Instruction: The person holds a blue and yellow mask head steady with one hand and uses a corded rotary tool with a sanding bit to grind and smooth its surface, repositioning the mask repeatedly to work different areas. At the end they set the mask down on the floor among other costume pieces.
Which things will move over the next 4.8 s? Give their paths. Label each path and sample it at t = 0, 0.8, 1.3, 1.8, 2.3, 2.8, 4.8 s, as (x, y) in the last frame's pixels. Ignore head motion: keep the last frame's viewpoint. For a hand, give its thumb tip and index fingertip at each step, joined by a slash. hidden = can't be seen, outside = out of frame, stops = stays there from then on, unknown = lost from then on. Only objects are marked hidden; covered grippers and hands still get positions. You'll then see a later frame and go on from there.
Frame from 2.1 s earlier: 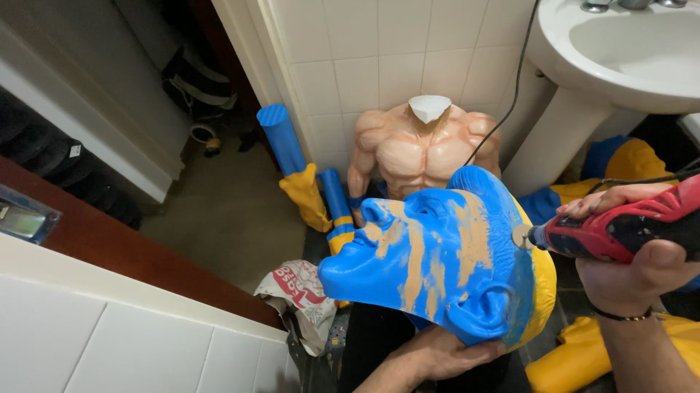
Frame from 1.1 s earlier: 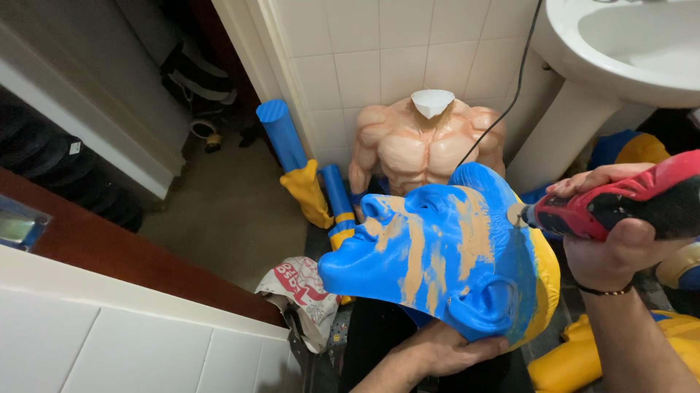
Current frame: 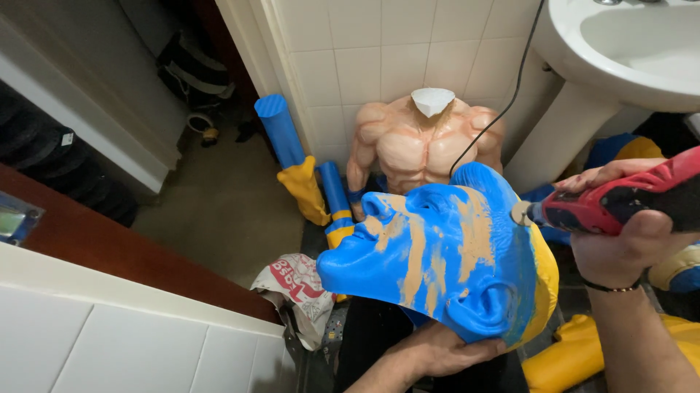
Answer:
red corded rotary tool: (620, 204) (625, 181) (621, 172) (605, 145) (612, 146) (618, 189) (638, 133)
left hand: (500, 351)/(504, 314) (500, 351)/(501, 317) (499, 355)/(499, 325) (497, 360)/(500, 322) (497, 363)/(500, 329) (498, 357)/(497, 313) outside/(435, 364)
right hand: (647, 235)/(608, 190) (696, 190)/(632, 170) (686, 181)/(624, 166) (666, 150)/(612, 136) (670, 153)/(611, 143) (667, 205)/(614, 172) outside/(666, 112)

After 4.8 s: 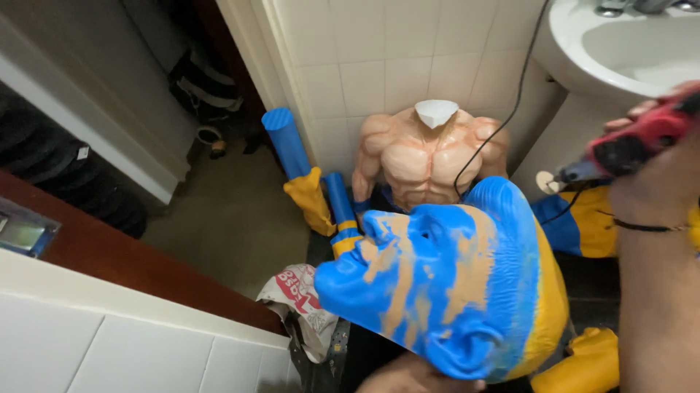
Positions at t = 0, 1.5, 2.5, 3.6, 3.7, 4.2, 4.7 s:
blue and yellow mask head: (448, 278) (435, 258) (432, 261) (433, 256) stops
red corded rotary tool: (637, 142) (639, 198) (597, 182) (588, 189) stops
left hand: outside/(444, 375) (427, 307)/(415, 257) (418, 303)/(407, 260) (419, 290)/(410, 249) (421, 289)/(410, 245) (422, 283)/(409, 238) (423, 280)/(409, 237)
right hand: outside/(663, 121) outside/(633, 183) (657, 153)/(619, 156) (646, 159)/(615, 162) (646, 159)/(608, 164) (638, 163)/(601, 165) (630, 165)/(608, 161)

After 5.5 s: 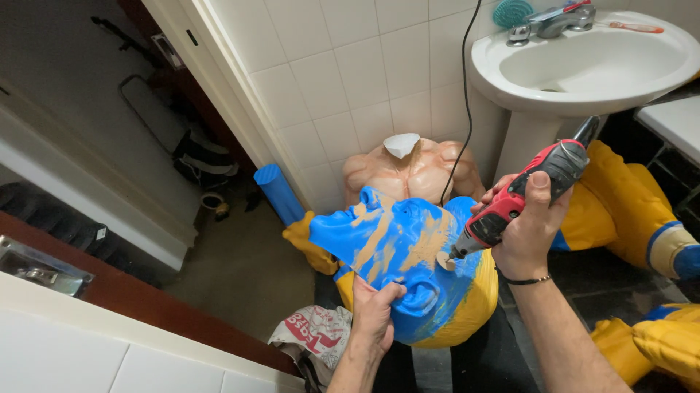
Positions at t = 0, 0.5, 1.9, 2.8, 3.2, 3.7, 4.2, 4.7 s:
red corded rotary tool: (522, 199) (516, 203) (564, 185) (554, 195) (551, 198) (547, 201) (543, 208) (552, 205)
left hand: (404, 289)/(388, 247) (406, 287)/(391, 246) (377, 304)/(381, 269) (379, 296)/(381, 267) (379, 293)/(380, 262) (380, 288)/(382, 260) stops
right hand: (541, 172)/(536, 166) (535, 177)/(529, 171) (626, 147)/(571, 161) (609, 161)/(564, 175) (606, 168)/(564, 178) (604, 174)/(556, 184) (595, 181)/(564, 184) (608, 180)/(567, 186)

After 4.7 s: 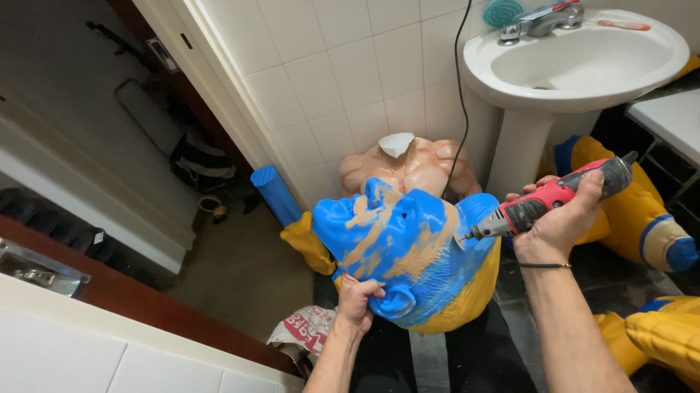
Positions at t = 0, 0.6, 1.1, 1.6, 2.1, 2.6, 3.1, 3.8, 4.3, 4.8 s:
blue and yellow mask head: (411, 254) (410, 256) (412, 255) (406, 268) (406, 270) (410, 269) (413, 264) (420, 268) (404, 285) (407, 293)
red corded rotary tool: (549, 200) (541, 210) (553, 214) (547, 186) (542, 197) (562, 210) (566, 223) (593, 227) (596, 241) (595, 242)
left hand: (381, 289)/(381, 255) (380, 289)/(381, 257) (381, 289)/(382, 259) (373, 314)/(371, 272) (375, 317)/(368, 271) (378, 315)/(369, 266) (381, 312)/(383, 276) (306, 280)/(335, 259) (292, 259)/(320, 266) (291, 249)/(334, 237)
right hand: (603, 174)/(563, 181) (594, 188)/(545, 194) (613, 195)/(558, 199) (607, 152)/(558, 167) (597, 163)/(551, 179) (623, 183)/(576, 190) (624, 196)/(593, 195) (677, 206)/(617, 200) (681, 216)/(631, 205) (673, 221)/(619, 214)

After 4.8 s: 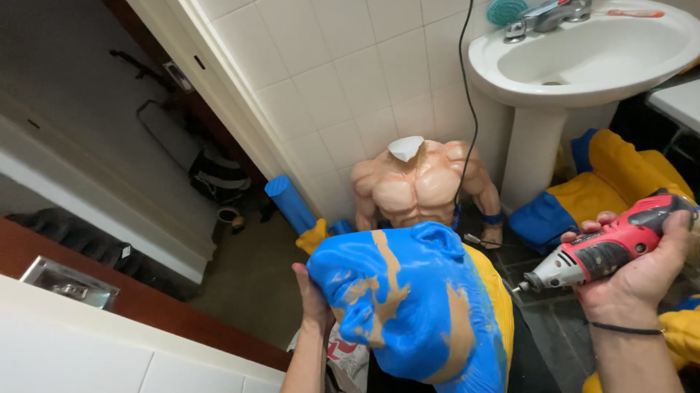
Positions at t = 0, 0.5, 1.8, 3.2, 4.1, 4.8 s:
blue and yellow mask head: (413, 303) (415, 303) (395, 297) stops
red corded rotary tool: (607, 247) (589, 213) (481, 154) (492, 174) (490, 161) (529, 201)
left hand: (294, 262)/(338, 248) (315, 240)/(347, 231) (341, 224)/(358, 231) (341, 220)/(358, 227) (337, 230)/(352, 236) (341, 222)/(348, 236)
right hand: (689, 224)/(631, 217) (672, 180)/(598, 182) (513, 104)/(473, 130) (534, 127)/(486, 154) (533, 116)/(487, 138) (586, 165)/(523, 184)

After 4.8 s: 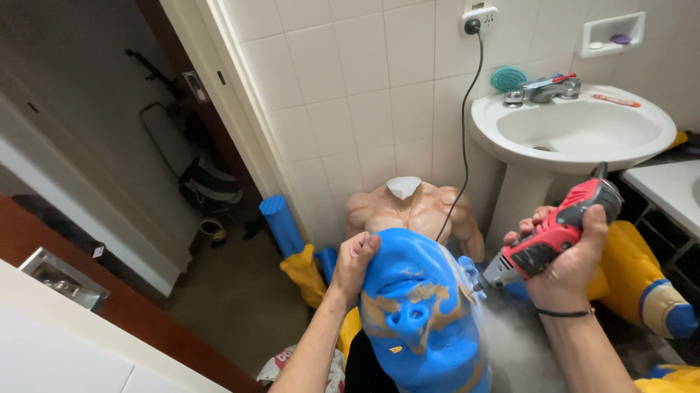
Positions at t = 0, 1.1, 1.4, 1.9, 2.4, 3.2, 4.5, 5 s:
blue and yellow mask head: (423, 312) (431, 310) (431, 310) (422, 316) (410, 323) (417, 324) stops
red corded rotary tool: (552, 235) (569, 280) (627, 294) outside (678, 369) (514, 225) (535, 259) (541, 262)
left hand: (376, 238)/(378, 253) (377, 226)/(382, 247) (367, 220)/(381, 236) (333, 242)/(365, 246) (311, 263)/(346, 265) (315, 264)/(359, 261) (318, 255)/(361, 256) (322, 253)/(362, 255)
right hand: (607, 207)/(547, 220) (638, 275)/(578, 262) outside/(642, 275) outside outside/(680, 350) (536, 194)/(510, 207) (560, 233)/(518, 247) (566, 239)/(525, 250)

